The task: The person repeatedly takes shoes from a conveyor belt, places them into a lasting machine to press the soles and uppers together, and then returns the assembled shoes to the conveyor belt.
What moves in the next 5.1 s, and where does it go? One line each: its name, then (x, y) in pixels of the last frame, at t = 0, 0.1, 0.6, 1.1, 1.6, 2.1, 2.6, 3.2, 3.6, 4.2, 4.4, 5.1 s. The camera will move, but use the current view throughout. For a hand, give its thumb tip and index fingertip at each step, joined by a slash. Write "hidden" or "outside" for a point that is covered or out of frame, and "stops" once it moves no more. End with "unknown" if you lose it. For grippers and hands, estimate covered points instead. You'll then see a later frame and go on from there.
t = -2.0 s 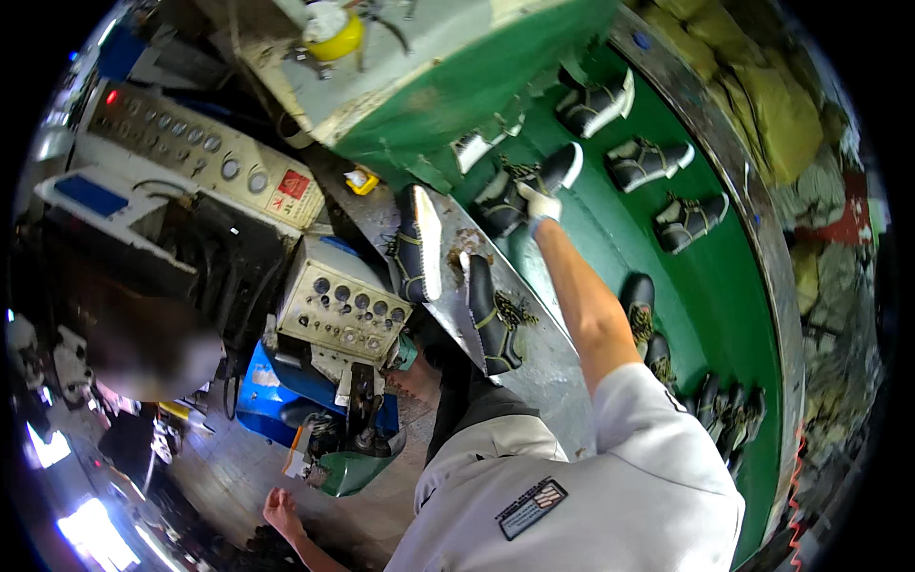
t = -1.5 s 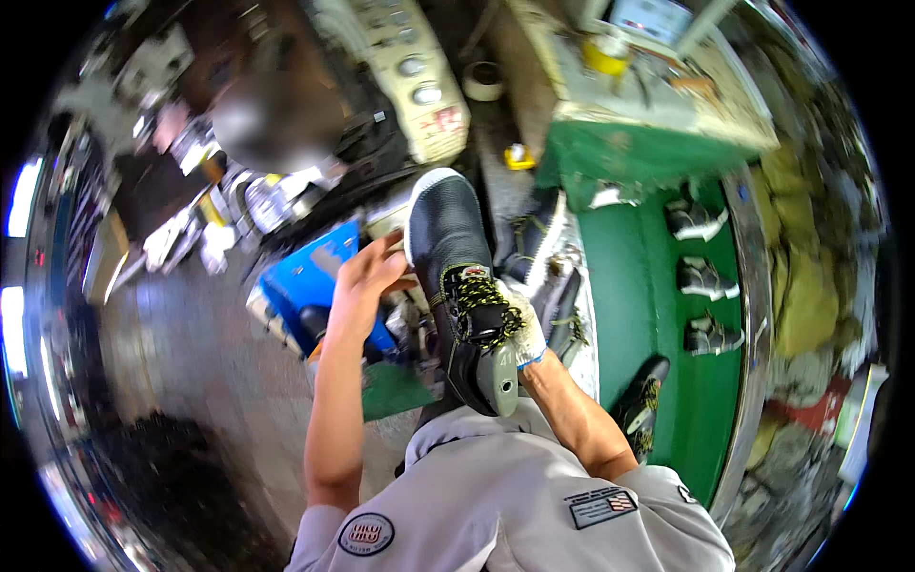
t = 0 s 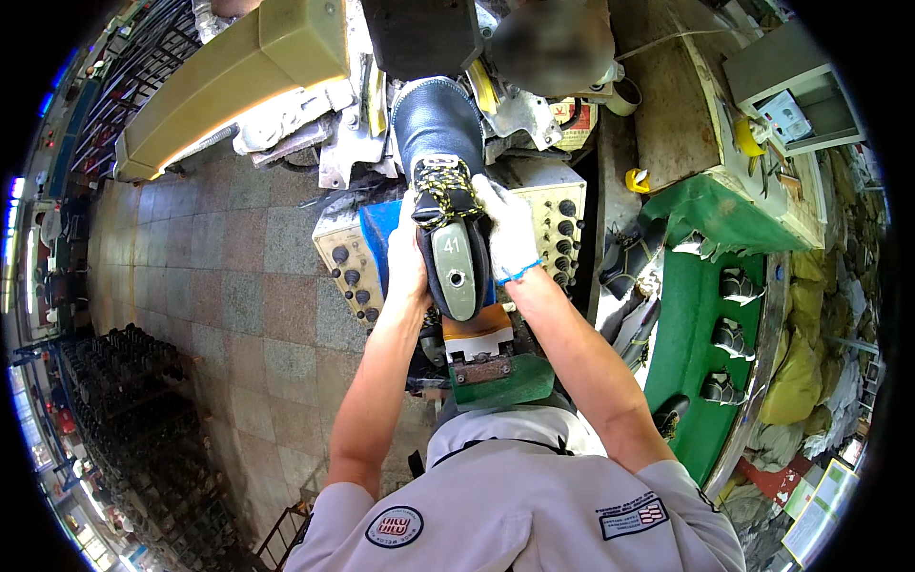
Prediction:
black shoe with yellow laces: (403, 284) (403, 284) (403, 284) (423, 299) (421, 321) (483, 374) (671, 371) (666, 379) stops
black shoe with yellow laces: (445, 197) (444, 199) (444, 207) (443, 217) (443, 217) (443, 217) (433, 236) hidden hidden hidden (507, 307) hidden
black shoe with yellow laces: (722, 389) (722, 389) (722, 389) (722, 389) (722, 389) (722, 389) (722, 389) (717, 399) (721, 396) (674, 317) (586, 298) (444, 203)
left hand: (403, 201)/(438, 191) (405, 203)/(441, 194) (410, 206)/(441, 199) (441, 333)/(402, 324) (430, 353)/(413, 344) (441, 414)/(472, 380) (437, 236)/(382, 219) (323, 297)/(318, 296) (348, 232)/(344, 223) (665, 262)/(655, 251) (537, 236)/(531, 237) (396, 209)/(415, 195)
right hand: (479, 181)/(466, 178) (478, 184)/(465, 181) (478, 186)/(467, 184) (600, 270)/(587, 257) (594, 287)/(582, 270) (562, 343)/(517, 310) (692, 339)/(690, 333) (709, 398)/(699, 415) (717, 398)/(713, 391) (685, 336)/(659, 318) (617, 300)/(588, 286) (478, 188)/(467, 174)

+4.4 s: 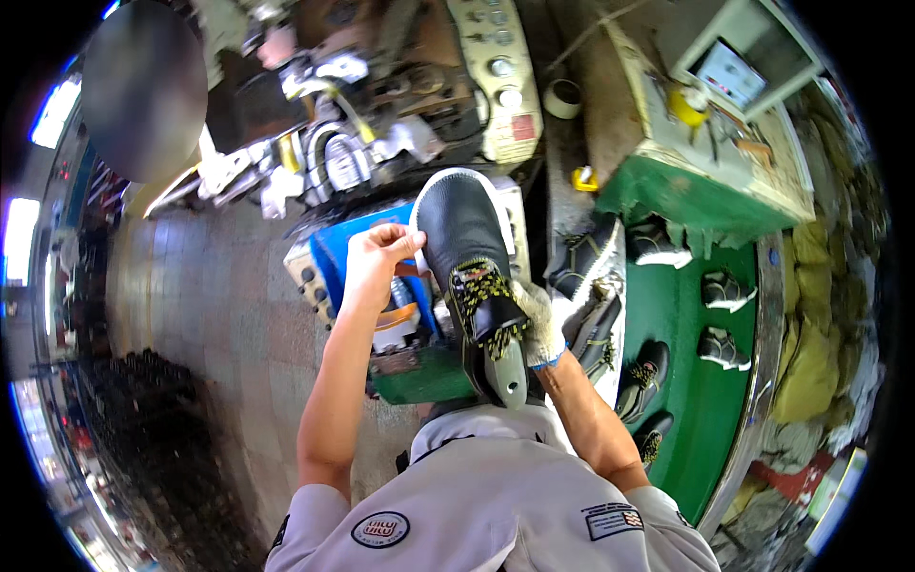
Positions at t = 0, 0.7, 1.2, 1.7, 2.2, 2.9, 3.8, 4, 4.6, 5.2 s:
black shoe with yellow laces: (402, 297) hidden hidden hidden hidden hidden (379, 321) (380, 331) (327, 357) (595, 357)
black shoe with yellow laces: (475, 283) (342, 216) (333, 214) (341, 211) (338, 210) (343, 214) (340, 235) stops
left hand: (421, 232)/(421, 235) (320, 227)/(339, 214) (316, 230)/(351, 225) (326, 227)/(358, 219) (320, 224)/(352, 216) (334, 227)/(363, 218) (398, 323)/(368, 313) (416, 326)/(383, 307) (331, 344)/(328, 331) (328, 257)/(306, 245)
right hand: (510, 283)/(488, 275) (372, 201)/(374, 191) (373, 207)/(393, 187) (375, 194)/(391, 174) (376, 194)/(386, 181) (383, 202)/(377, 212) (505, 255)/(511, 249) (533, 298)/(539, 292) (468, 286)/(478, 268) (598, 313)/(587, 315)

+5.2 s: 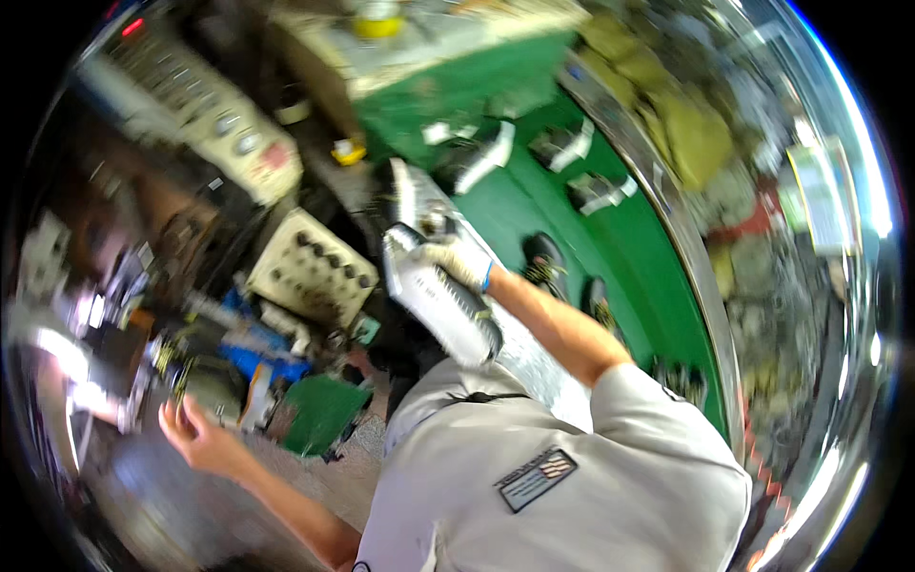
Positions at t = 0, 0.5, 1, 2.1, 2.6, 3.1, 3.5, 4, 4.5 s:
black shoe with yellow laces: (442, 293) (548, 292) stops
black shoe with yellow laces: (200, 380) (186, 384) (274, 389) (274, 389) hidden hidden hidden (293, 376) (286, 437)
black shoe with yellow laces: (473, 157) (473, 157) (476, 171) (191, 344) (196, 338) (201, 336) (199, 330) (207, 334) (207, 334)
left hand: (189, 391)/(173, 393) (191, 378)/(183, 392) (232, 458)/(237, 464) (175, 367)/(166, 361) (180, 359)/(203, 336) (183, 353)/(206, 336) (187, 355)/(208, 336) (287, 385)/(283, 394) (260, 448)/(256, 447)
right hand: (418, 256)/(417, 264) (528, 211)/(544, 216) (473, 176)/(468, 177) (198, 318)/(195, 308) (200, 313)/(199, 307) (207, 309)/(207, 317) (209, 302)/(210, 309) (392, 256)/(377, 262) (299, 318)/(300, 302)

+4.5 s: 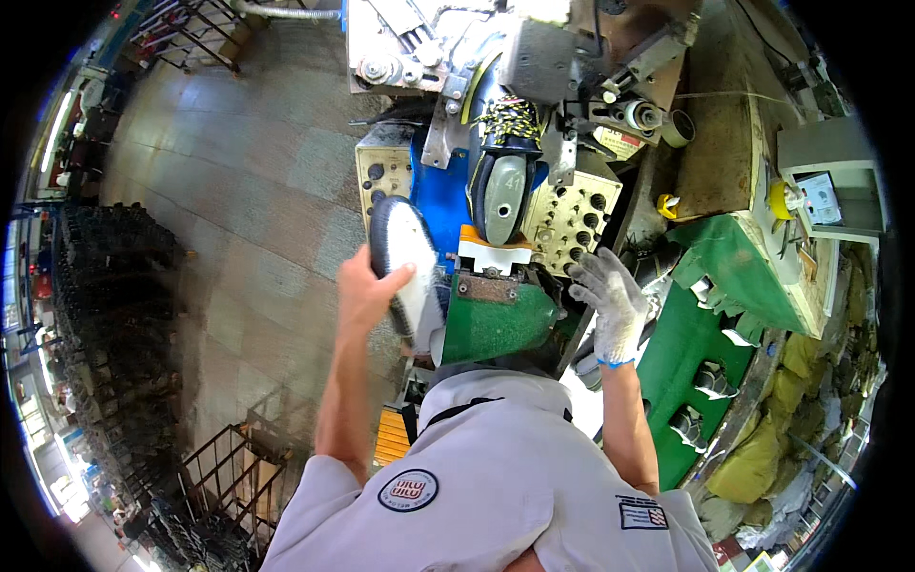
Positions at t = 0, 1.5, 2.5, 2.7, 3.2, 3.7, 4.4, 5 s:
black shoe with yellow laces: (406, 272) (660, 397) stops
black shoe with yellow laces: (688, 426) (683, 431) (592, 244) (565, 217) (521, 137) (504, 123) (504, 129) (501, 134)
left hand: (413, 264)/(397, 252) (408, 168)/(391, 128) (564, 188)/(555, 180) (533, 163)/(518, 162) (461, 119)/(454, 104) (454, 122)/(487, 133) (462, 130)/(492, 143) (455, 183)/(449, 175)
right hand: (616, 272)/(602, 252) (682, 427)/(676, 430) (612, 254)/(598, 235) (587, 224)/(572, 205) (549, 148)/(536, 134) (530, 133)/(524, 126) (530, 141)/(518, 139) (569, 170)/(559, 161)

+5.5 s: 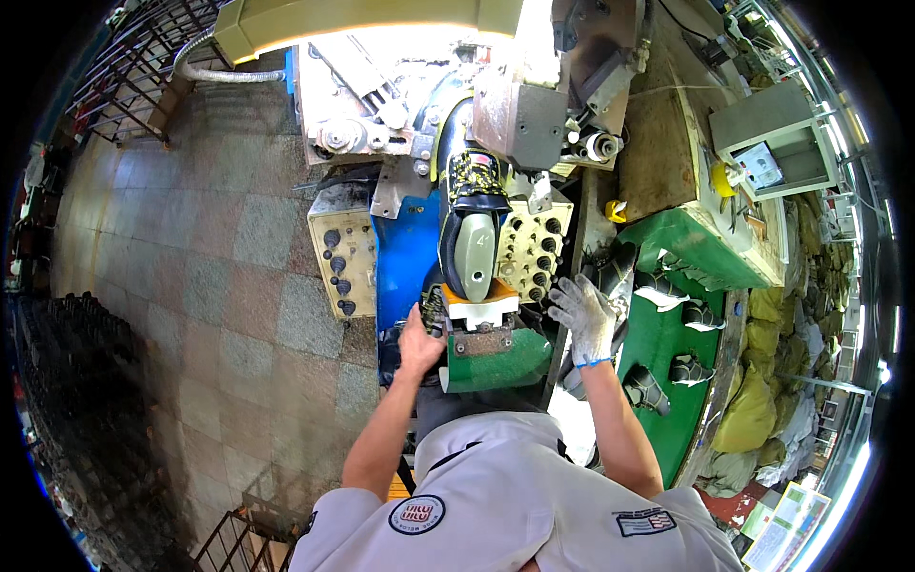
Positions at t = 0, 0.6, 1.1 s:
black shoe with yellow laces: (432, 307) (504, 346) (631, 365)
left hand: (443, 333)/(417, 309) (448, 376)/(468, 358) (657, 342)/(646, 330)
right hand: (590, 287)/(579, 278) (622, 303)/(556, 264) (665, 345)/(651, 331)

